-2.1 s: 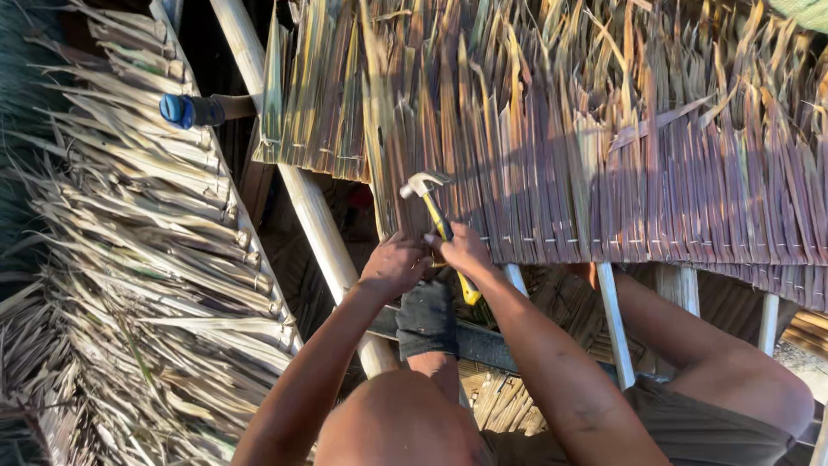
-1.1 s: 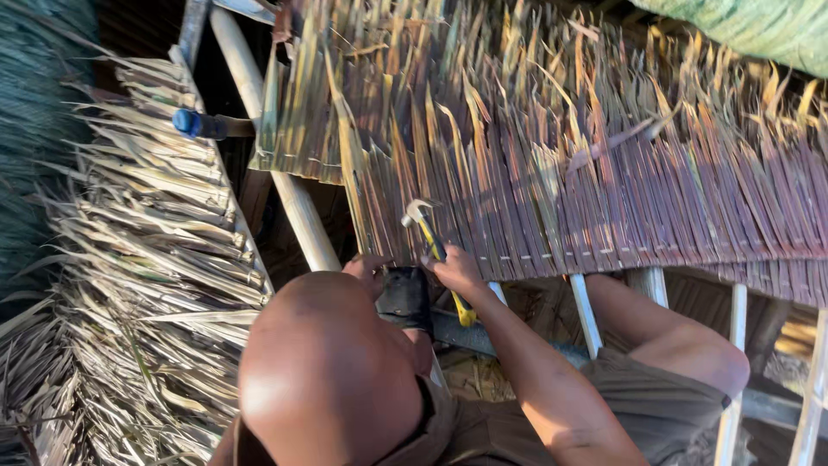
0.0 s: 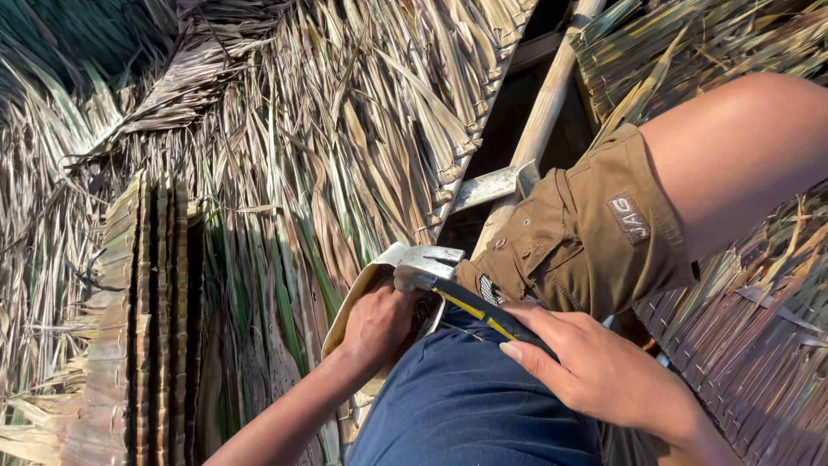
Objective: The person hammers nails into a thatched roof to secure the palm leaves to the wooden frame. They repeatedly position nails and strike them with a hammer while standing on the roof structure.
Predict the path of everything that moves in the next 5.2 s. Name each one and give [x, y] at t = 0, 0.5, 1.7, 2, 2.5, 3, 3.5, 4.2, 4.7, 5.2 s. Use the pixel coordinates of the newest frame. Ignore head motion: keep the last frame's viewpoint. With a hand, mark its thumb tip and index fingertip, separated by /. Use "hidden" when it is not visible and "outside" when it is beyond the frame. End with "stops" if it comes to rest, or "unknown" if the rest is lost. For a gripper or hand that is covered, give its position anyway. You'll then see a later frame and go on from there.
yellow and black claw hammer: [472, 304] [556, 285] outside outside outside outside outside outside outside outside
stitched palm-leaf thatch panel: [776, 324] [776, 324] [776, 324] [788, 394] [763, 353] [808, 329] [775, 342] [750, 355] [734, 368] [744, 350]
left hand: [410, 305]/[412, 288] [429, 299]/[421, 293] outside outside outside outside outside outside outside outside
right hand: [509, 351]/[498, 315] [585, 345]/[582, 325] outside outside outside outside outside outside outside outside

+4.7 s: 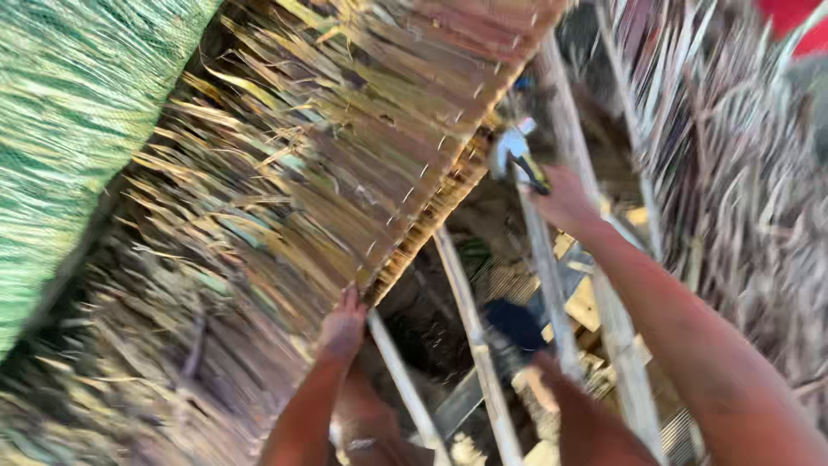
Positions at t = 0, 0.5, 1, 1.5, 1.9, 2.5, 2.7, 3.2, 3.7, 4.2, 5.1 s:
yellow and black claw hammer: [528, 168] [521, 181] [583, 160] [677, 88] [560, 161] [505, 173] [509, 177] [521, 175] [520, 165] [534, 169] [589, 161]
stitched palm-leaf thatch panel: [291, 252] [270, 286] [263, 411] [260, 437] [220, 404] [276, 283] [266, 303] [295, 312] [269, 363] [293, 307] [340, 244]
left hand: [356, 311]/[359, 299] [328, 317]/[334, 304] [339, 392]/[337, 384] [325, 460]/[322, 442] outside [382, 288]/[380, 283] [358, 286]/[358, 284] [384, 300]/[377, 297] [396, 292]/[389, 291] [404, 304]/[401, 309] [512, 153]/[509, 147]
right hand: [528, 185]/[539, 179] [503, 181]/[502, 171] [548, 166]/[531, 134] [669, 79]/[680, 65] [537, 145]/[540, 133] [488, 180]/[487, 170] [490, 185]/[489, 175] [502, 176]/[500, 166] [503, 179]/[510, 159] [526, 183]/[530, 170] [601, 190]/[596, 174]

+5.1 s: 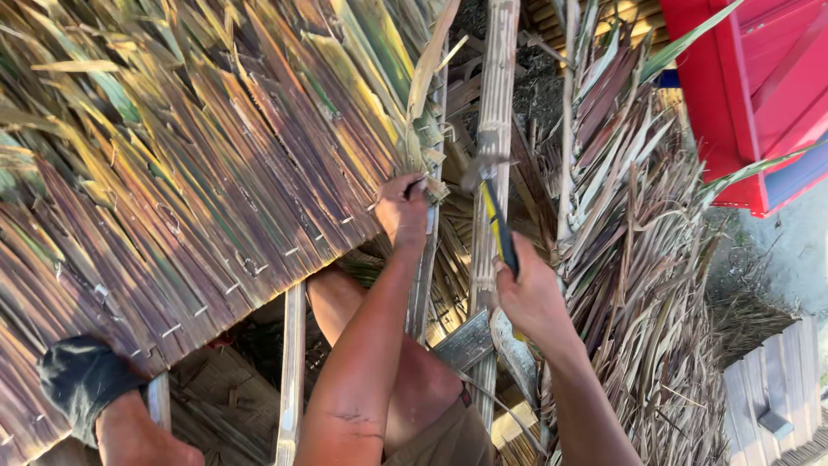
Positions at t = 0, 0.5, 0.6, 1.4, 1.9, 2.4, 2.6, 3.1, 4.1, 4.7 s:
yellow and black claw hammer: [498, 227] [473, 228] [467, 227] [477, 223] [465, 230] [464, 221] [467, 225] [455, 239] [274, 306] [160, 359]
stitched palm-leaf thatch panel: [136, 220] [117, 232] stops
small metal nail: [420, 185] [411, 184] [416, 180] [415, 204] hidden hidden hidden hidden hidden hidden
left hand: [419, 184]/[417, 175] [410, 193]/[411, 185] [410, 197]/[411, 190] [415, 207]/[419, 199] [393, 214]/[385, 208] [391, 211]/[388, 208] [394, 208]/[392, 206] [390, 207]/[392, 207] [221, 305]/[216, 301] [110, 420]/[110, 415]
right hand: [500, 267]/[501, 245] [486, 276]/[497, 274] [477, 268]/[493, 266] [482, 271]/[492, 263] [475, 264]/[490, 266] [474, 258]/[487, 257] [472, 260]/[485, 264] [458, 276]/[479, 276] [284, 353]/[285, 315] [156, 379]/[153, 366]

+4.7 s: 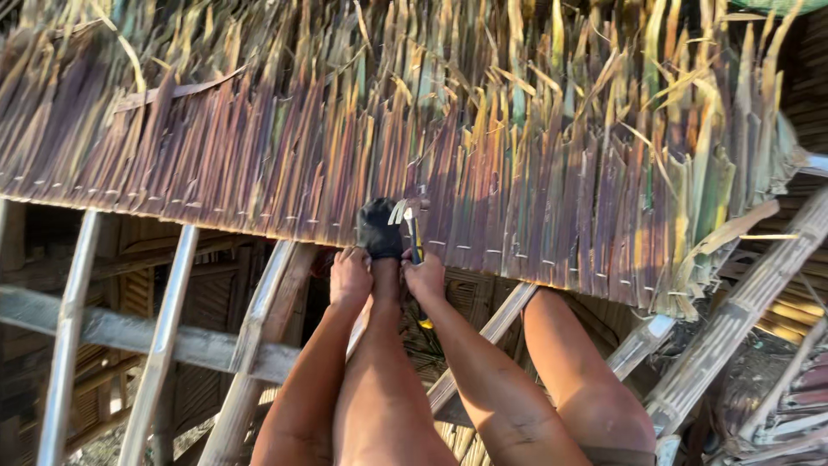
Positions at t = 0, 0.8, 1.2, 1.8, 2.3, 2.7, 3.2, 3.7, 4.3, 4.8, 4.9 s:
yellow and black claw hammer: [417, 252] [431, 304] [444, 307] [405, 356] outside outside outside outside outside outside outside
left hand: [368, 260]/[367, 257] [352, 313]/[346, 298] [412, 229]/[413, 224] [320, 333]/[324, 328] outside outside outside outside outside outside outside
right hand: [405, 262]/[408, 253] [416, 318]/[418, 313] [427, 308]/[426, 301] [388, 372]/[386, 365] outside outside outside outside outside outside outside

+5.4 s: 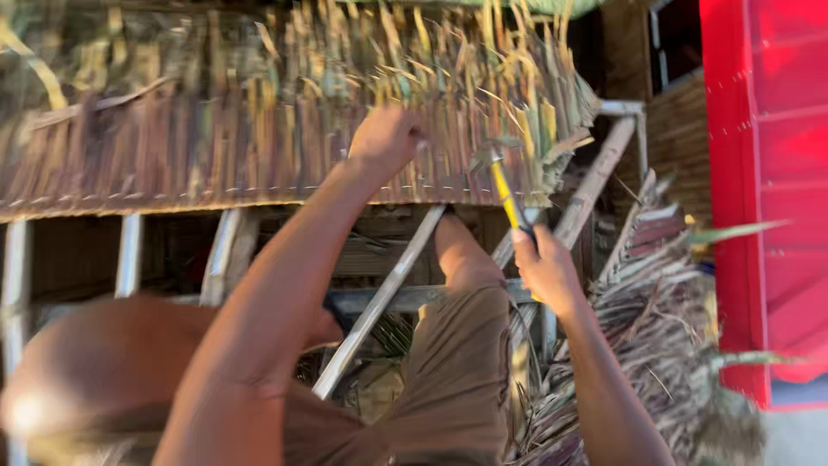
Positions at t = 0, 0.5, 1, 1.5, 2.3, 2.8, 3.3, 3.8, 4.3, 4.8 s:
yellow and black claw hammer: [511, 210] [472, 215] [467, 201] [470, 214] [471, 215] [469, 202] [470, 199] [473, 183] [352, 300] outside
small metal nail: [422, 145] [441, 203] [439, 203] hidden hidden hidden hidden hidden hidden hidden
left hand: [422, 136]/[430, 135] [438, 200]/[439, 198] [436, 203]/[441, 200] [421, 204]/[420, 198] [414, 211]/[410, 215] [414, 210]/[411, 216] [417, 199]/[419, 228] [420, 214]/[419, 227] [121, 335]/[134, 337] outside
right hand: [516, 236]/[524, 252] [482, 233]/[492, 243] [480, 218]/[484, 225] [481, 226]/[489, 238] [482, 225]/[490, 236] [476, 215]/[488, 221] [481, 211]/[493, 222] [488, 200]/[500, 212] [383, 348]/[378, 351] outside

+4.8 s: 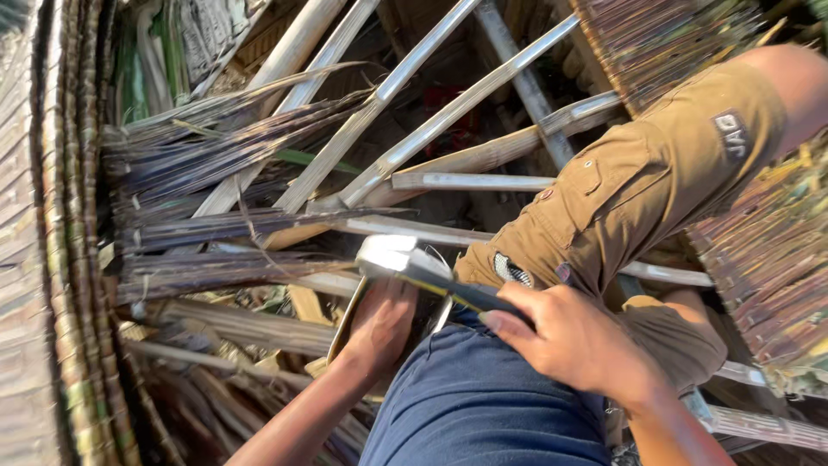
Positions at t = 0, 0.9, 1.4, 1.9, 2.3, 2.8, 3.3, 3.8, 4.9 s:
yellow and black claw hammer: [453, 293] [810, 262] [813, 199] [703, 215] [690, 214] [671, 221] [699, 196] [691, 210] [726, 81]
left hand: [404, 307]/[410, 272] [578, 170]/[574, 152] [761, 103]/[763, 107] [662, 186]/[663, 186] [669, 182]/[672, 183] [631, 170]/[627, 170] [618, 175]/[607, 173] [633, 169]/[621, 170] [665, 15]/[655, 20]
right hand: [487, 320]/[497, 310] outside/[798, 355] [800, 221]/[773, 237] [696, 225]/[679, 242] [683, 214]/[666, 230] [664, 227]/[654, 242] [706, 200]/[688, 218] [680, 216]/[665, 226] [738, 126]/[713, 151]

